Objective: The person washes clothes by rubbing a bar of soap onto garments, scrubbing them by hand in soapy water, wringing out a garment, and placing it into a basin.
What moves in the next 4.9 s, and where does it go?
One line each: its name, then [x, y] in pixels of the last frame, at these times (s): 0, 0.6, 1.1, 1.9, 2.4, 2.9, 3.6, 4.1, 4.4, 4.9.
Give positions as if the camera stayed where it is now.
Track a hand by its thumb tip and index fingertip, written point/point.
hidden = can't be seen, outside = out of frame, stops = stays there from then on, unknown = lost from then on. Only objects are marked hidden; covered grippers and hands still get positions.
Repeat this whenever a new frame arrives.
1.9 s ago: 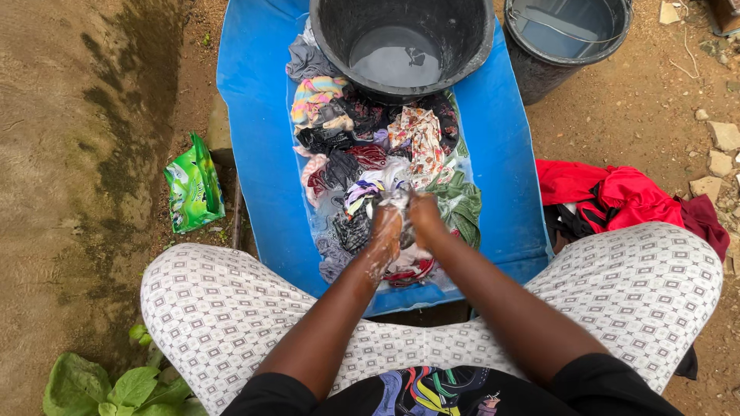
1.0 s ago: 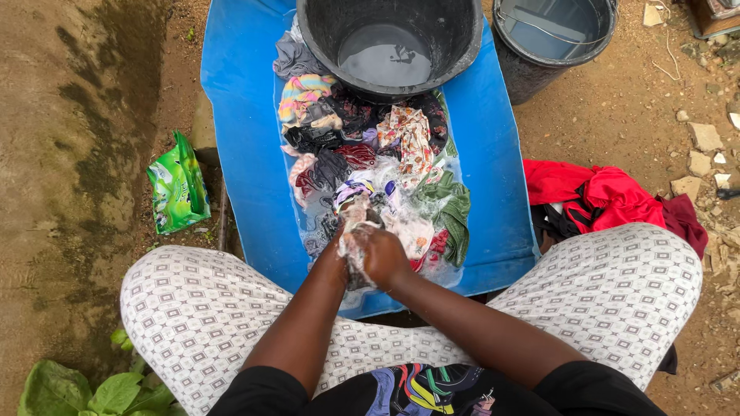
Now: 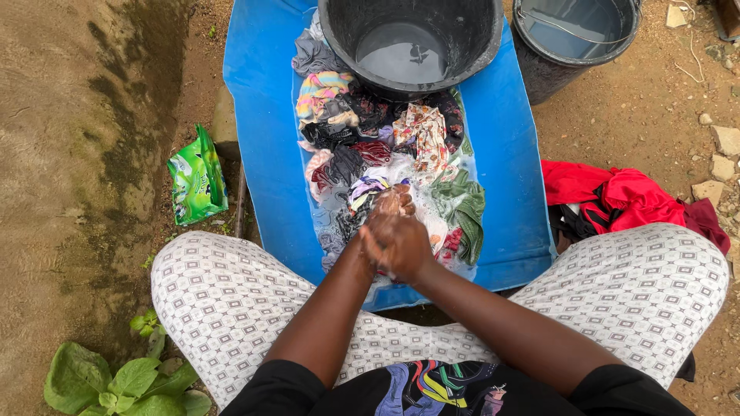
dark brown garment: [387, 225] [427, 215] [405, 222] [430, 186] [412, 237] [426, 220] [434, 224] [427, 224] [457, 227] [421, 243]
left hand: [411, 192]/[409, 197] [435, 201]/[431, 211] [406, 175]/[403, 183] [417, 166]/[413, 173] [405, 186]/[413, 201] [421, 170]/[414, 185] [424, 209]/[427, 186] [432, 214]/[429, 206] [436, 206]/[417, 207] [430, 215]/[429, 225]
right hand: [379, 222]/[381, 223] [427, 153]/[439, 169] [435, 166]/[431, 130] [471, 157]/[491, 165] [403, 185]/[415, 203] [425, 182]/[428, 193] [385, 63]/outside [399, 187]/[411, 201] [469, 183]/[472, 194] [409, 210]/[412, 201]

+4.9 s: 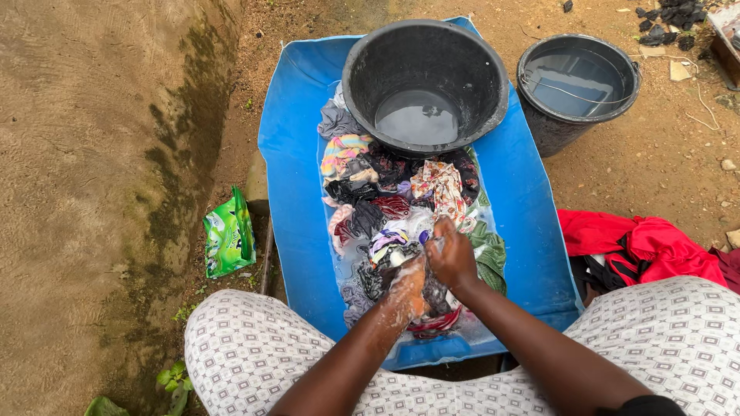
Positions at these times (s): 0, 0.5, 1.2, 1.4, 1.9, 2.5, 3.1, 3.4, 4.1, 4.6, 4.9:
dark brown garment: [432, 287] [432, 275] [427, 255] [406, 296] [441, 267] [415, 208] [428, 228] [420, 247] [420, 278] [431, 257] [415, 280]
left hand: [441, 258]/[441, 268] [430, 252]/[432, 259] [436, 244]/[430, 241] [428, 249]/[427, 250] [451, 268]/[452, 263] [414, 203]/[414, 192] [404, 200]/[406, 188] [433, 233]/[425, 221] [400, 230]/[390, 223] [424, 251]/[419, 250] [428, 252]/[429, 254]
right hand: [419, 254]/[423, 245] [413, 261]/[408, 269] [425, 223]/[430, 221] [383, 272]/[388, 260] [442, 205]/[451, 211] [439, 200]/[432, 209] [461, 186]/[460, 193] [415, 223]/[427, 214] [440, 281]/[441, 274] [440, 268]/[442, 265] [416, 279]/[418, 269]

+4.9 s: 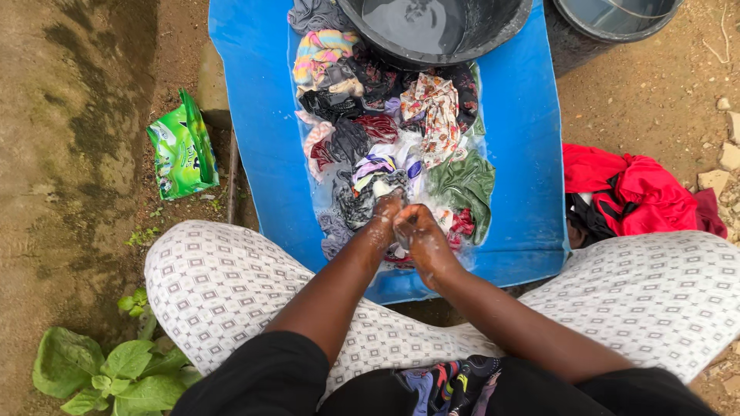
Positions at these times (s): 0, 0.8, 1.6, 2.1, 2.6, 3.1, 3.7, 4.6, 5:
dark brown garment: [399, 225] [412, 219] [418, 148] [410, 193] [425, 229] [404, 226] [413, 140] [403, 184] [399, 219]
left hand: [413, 195]/[413, 196] [413, 202]/[415, 209] [372, 151]/[378, 156] [389, 180]/[399, 193] [423, 199]/[426, 210] [385, 159]/[393, 171] [359, 151]/[370, 155] [392, 183]/[400, 196] [392, 175]/[401, 183]
right hand: [403, 227]/[405, 216] [406, 192]/[403, 192] [464, 156]/[466, 142] [401, 205]/[399, 197] [417, 188]/[409, 193] [413, 167]/[408, 160] [410, 203]/[404, 191] [396, 202]/[406, 206] [407, 201]/[404, 211]

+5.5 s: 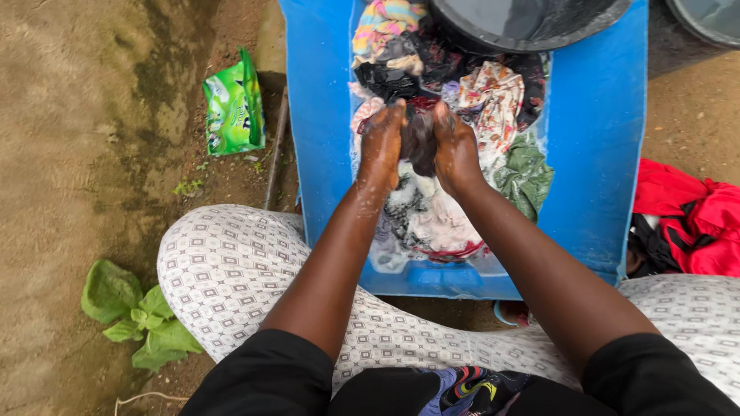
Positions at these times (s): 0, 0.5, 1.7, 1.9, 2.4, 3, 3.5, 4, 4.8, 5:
dark brown garment: [419, 139] [374, 137] [397, 143] [397, 133] [410, 162] [428, 202] [446, 185] [458, 213] [525, 248] [516, 271]
left hand: [397, 111]/[402, 124] [329, 134]/[330, 130] [412, 163]/[403, 165] [386, 156]/[377, 159] [363, 158]/[373, 167] [419, 155]/[431, 160] [466, 181]/[474, 180] [477, 208]/[485, 220] [536, 228]/[554, 247] [529, 231]/[564, 246]
right hand: [438, 112]/[425, 130] [385, 180]/[395, 180] [409, 127]/[413, 131] [385, 155]/[394, 150] [390, 155]/[394, 154] [427, 190]/[427, 202] [463, 148]/[444, 149] [462, 162]/[447, 169] [533, 238]/[515, 219] [639, 219]/[587, 224]

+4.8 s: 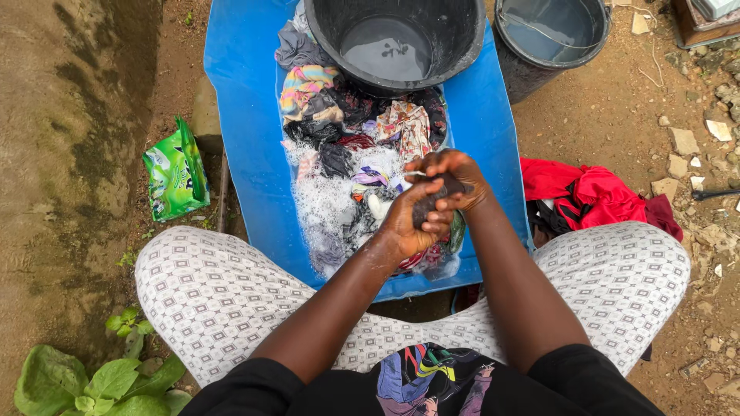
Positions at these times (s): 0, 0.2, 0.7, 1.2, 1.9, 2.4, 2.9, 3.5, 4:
dark brown garment: [435, 199] [424, 204] [428, 195] [433, 199] [447, 208] [413, 206] [404, 183] [393, 155] [407, 139]
left hand: [441, 185]/[457, 198] [429, 177]/[454, 183] [441, 211]/[425, 203] [441, 224]/[434, 223] [451, 205]/[461, 208] [438, 224]/[432, 225] [436, 212]/[417, 205] [400, 169]/[385, 154] [368, 146]/[372, 141]
right hand: [435, 184]/[422, 176] [482, 144]/[455, 155] [422, 155]/[412, 166] [418, 199]/[426, 206] [450, 133]/[440, 156] [404, 172]/[404, 184] [416, 164]/[413, 178] [416, 153]/[404, 165] [443, 144]/[443, 143]

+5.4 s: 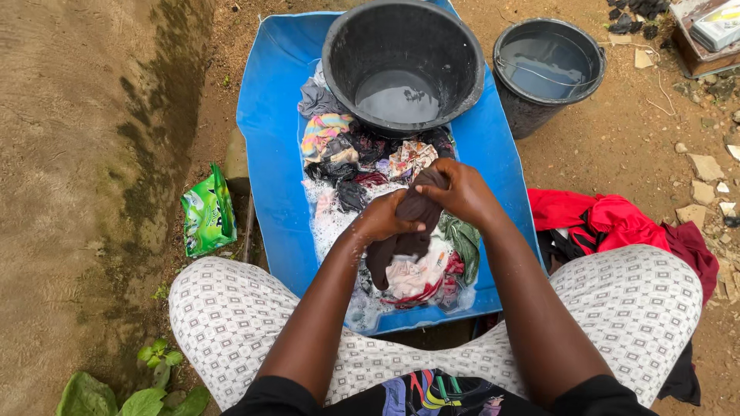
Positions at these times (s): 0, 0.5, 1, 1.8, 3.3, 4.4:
dark brown garment: [407, 222] [436, 23] [405, 89] stops
white bar of soap: [390, 230] [390, 230] [390, 230] [388, 248] [378, 235] [420, 204]
black and white patterned garment: [364, 272] [364, 272] [364, 272] [365, 225] [401, 232] [403, 267]
left hand: [422, 227]/[415, 189] [414, 42]/[415, 21] [377, 131]/[372, 111] [355, 176]/[348, 167] [384, 228]/[394, 237] [410, 227]/[415, 234]
right hand: [418, 194]/[428, 186] [440, 38]/[452, 31] [402, 157]/[399, 152] [386, 258]/[384, 241] [381, 232]/[395, 225] [408, 209]/[418, 205]

